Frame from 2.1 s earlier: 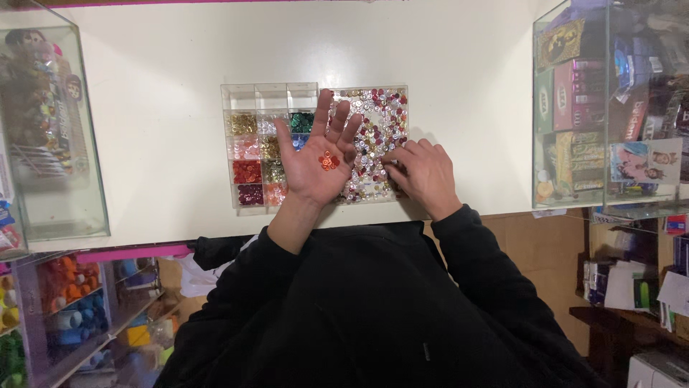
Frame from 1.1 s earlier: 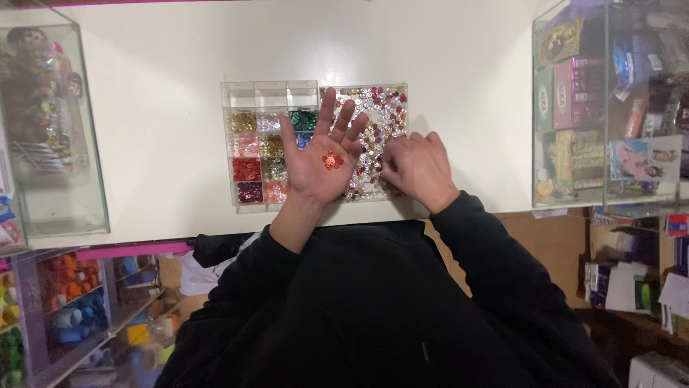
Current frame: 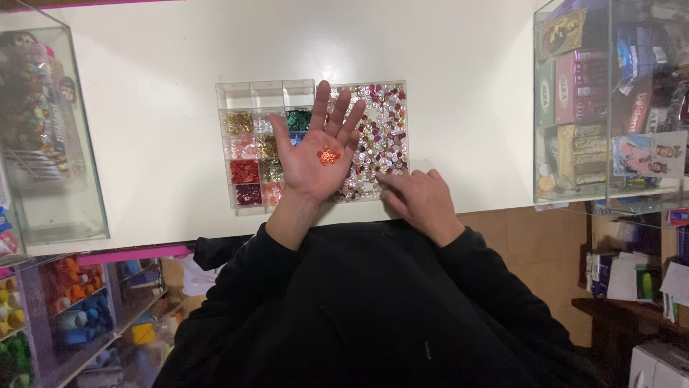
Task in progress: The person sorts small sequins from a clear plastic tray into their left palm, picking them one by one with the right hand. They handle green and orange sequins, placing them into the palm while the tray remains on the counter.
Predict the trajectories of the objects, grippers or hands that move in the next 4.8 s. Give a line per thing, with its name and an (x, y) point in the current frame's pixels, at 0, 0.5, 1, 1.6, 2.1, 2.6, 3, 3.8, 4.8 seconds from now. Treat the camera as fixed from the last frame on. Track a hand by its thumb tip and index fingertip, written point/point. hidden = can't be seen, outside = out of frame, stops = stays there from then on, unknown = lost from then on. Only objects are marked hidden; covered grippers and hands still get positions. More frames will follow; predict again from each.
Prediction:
left hand: (268, 119)/(324, 87) (271, 116)/(326, 87) (272, 115)/(326, 87) (272, 114)/(325, 87) (274, 114)/(325, 87) (279, 112)/(328, 86) (279, 119)/(338, 90) (273, 116)/(330, 90) (258, 114)/(311, 85)
right hand: (380, 192)/(377, 177) (389, 185)/(386, 170) (394, 185)/(388, 183) (384, 180)/(387, 175) (390, 169)/(391, 166) (382, 178)/(385, 174) (357, 161)/(359, 154) (381, 191)/(373, 189) (369, 178)/(381, 176)

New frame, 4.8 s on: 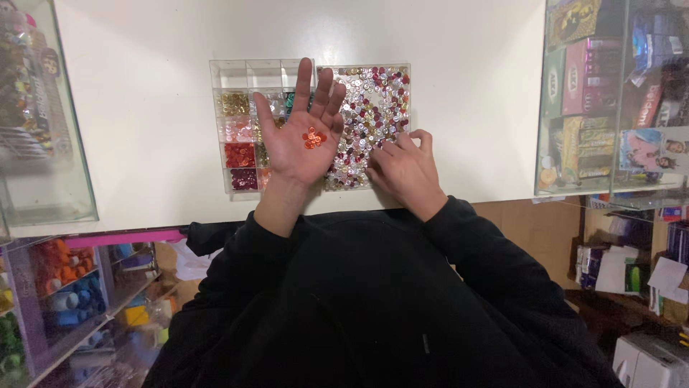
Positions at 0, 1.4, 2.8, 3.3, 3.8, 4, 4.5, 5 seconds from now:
bunch of orange sequins: (313, 138) (325, 142) (192, 153) (200, 149) hidden hidden hidden hidden
left hand: (253, 95)/(309, 65) (299, 95)/(325, 74) (108, 139)/(158, 89) (115, 131)/(183, 81) (120, 136)/(195, 84) (117, 137)/(192, 85) (207, 108)/(228, 109) (331, 153)/(331, 144)
right hand: (367, 166)/(379, 164) (386, 136)/(381, 133) (358, 148)/(348, 157) (363, 157)/(351, 164) (370, 155)/(357, 164) (370, 156)/(357, 164) (379, 159)/(366, 167) (385, 160)/(392, 145)

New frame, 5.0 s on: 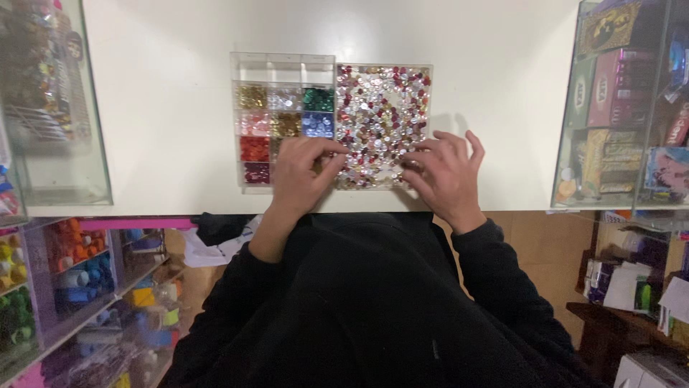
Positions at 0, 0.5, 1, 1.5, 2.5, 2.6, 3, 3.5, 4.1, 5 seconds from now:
single silver sequin: hidden hidden hidden hidden hidden hidden hidden hidden (328, 148) (316, 139)
left hand: (346, 159)/(346, 150) (333, 145)/(338, 140) (326, 135)/(330, 130) (327, 137)/(331, 133) (252, 96)/(315, 67) (260, 98)/(315, 72) (280, 100)/(319, 85) (275, 98)/(320, 79) (278, 97)/(337, 74) (252, 95)/(315, 67)
right hand: (399, 169)/(407, 154) (362, 170)/(355, 134) (381, 189)/(383, 158) (365, 176)/(371, 140) (370, 148)/(376, 143) (367, 148)/(374, 142) (377, 147)/(384, 142) (377, 148)/(381, 144) (346, 133)/(347, 134) (371, 142)/(371, 138)

